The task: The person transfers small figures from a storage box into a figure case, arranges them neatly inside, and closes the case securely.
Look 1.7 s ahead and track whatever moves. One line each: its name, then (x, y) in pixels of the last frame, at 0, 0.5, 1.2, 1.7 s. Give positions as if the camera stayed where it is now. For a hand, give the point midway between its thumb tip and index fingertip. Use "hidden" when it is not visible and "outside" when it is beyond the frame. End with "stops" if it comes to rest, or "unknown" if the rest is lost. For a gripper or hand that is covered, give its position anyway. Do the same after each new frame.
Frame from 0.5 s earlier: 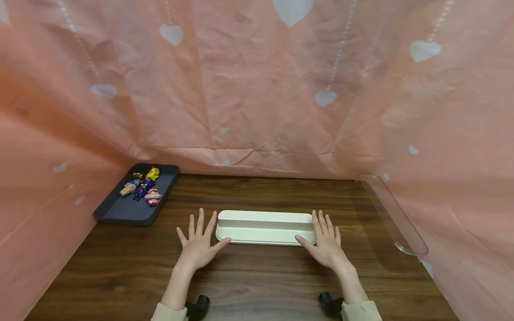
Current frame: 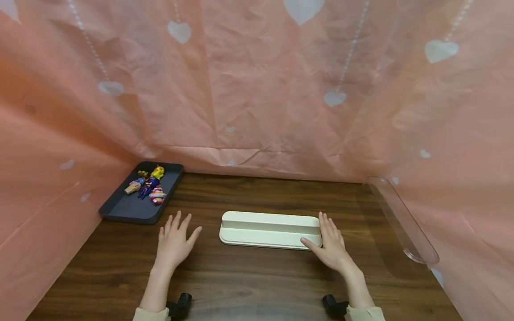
left hand: (201, 220) (163, 212) (162, 214) (160, 217)
right hand: (316, 226) (326, 231) (322, 237) (320, 237)

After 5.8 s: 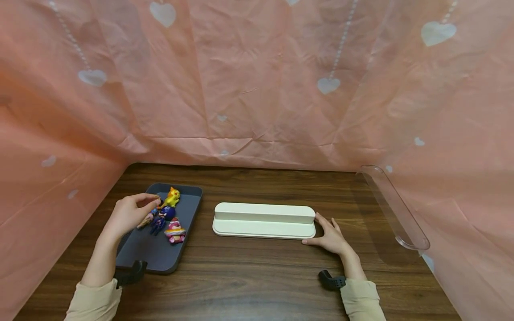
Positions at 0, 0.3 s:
left hand: (165, 198) (169, 187)

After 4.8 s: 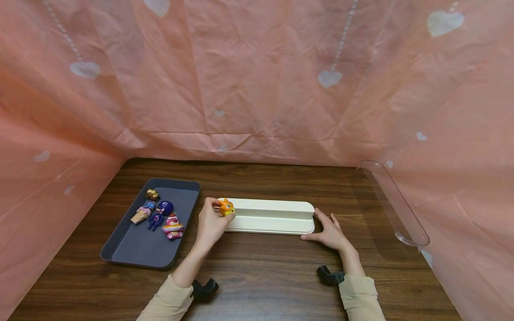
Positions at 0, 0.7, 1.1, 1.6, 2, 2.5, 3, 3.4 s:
orange and yellow dragon figure: (226, 208) (232, 212) (232, 213) stops
left hand: (232, 208) (238, 213) (239, 214) (242, 215) (243, 216) (243, 217) (241, 216) (239, 213)

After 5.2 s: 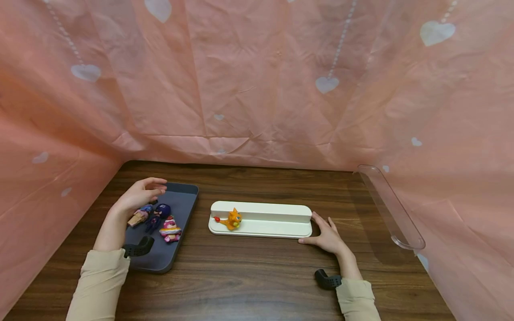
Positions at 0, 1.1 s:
left hand: (171, 185) (171, 210)

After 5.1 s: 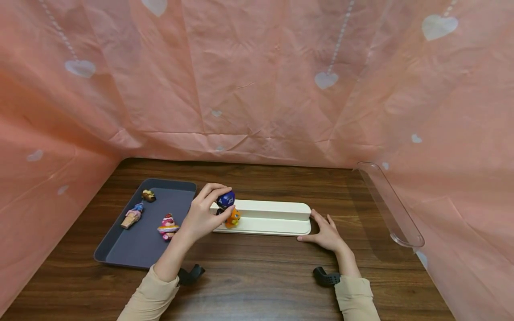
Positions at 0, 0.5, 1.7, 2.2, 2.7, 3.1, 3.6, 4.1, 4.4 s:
dark blue figure: (226, 202) (247, 206) stops
left hand: (237, 199) (257, 206) (258, 210) (258, 209) (258, 206) (257, 206) (258, 206) (248, 198) (240, 196)

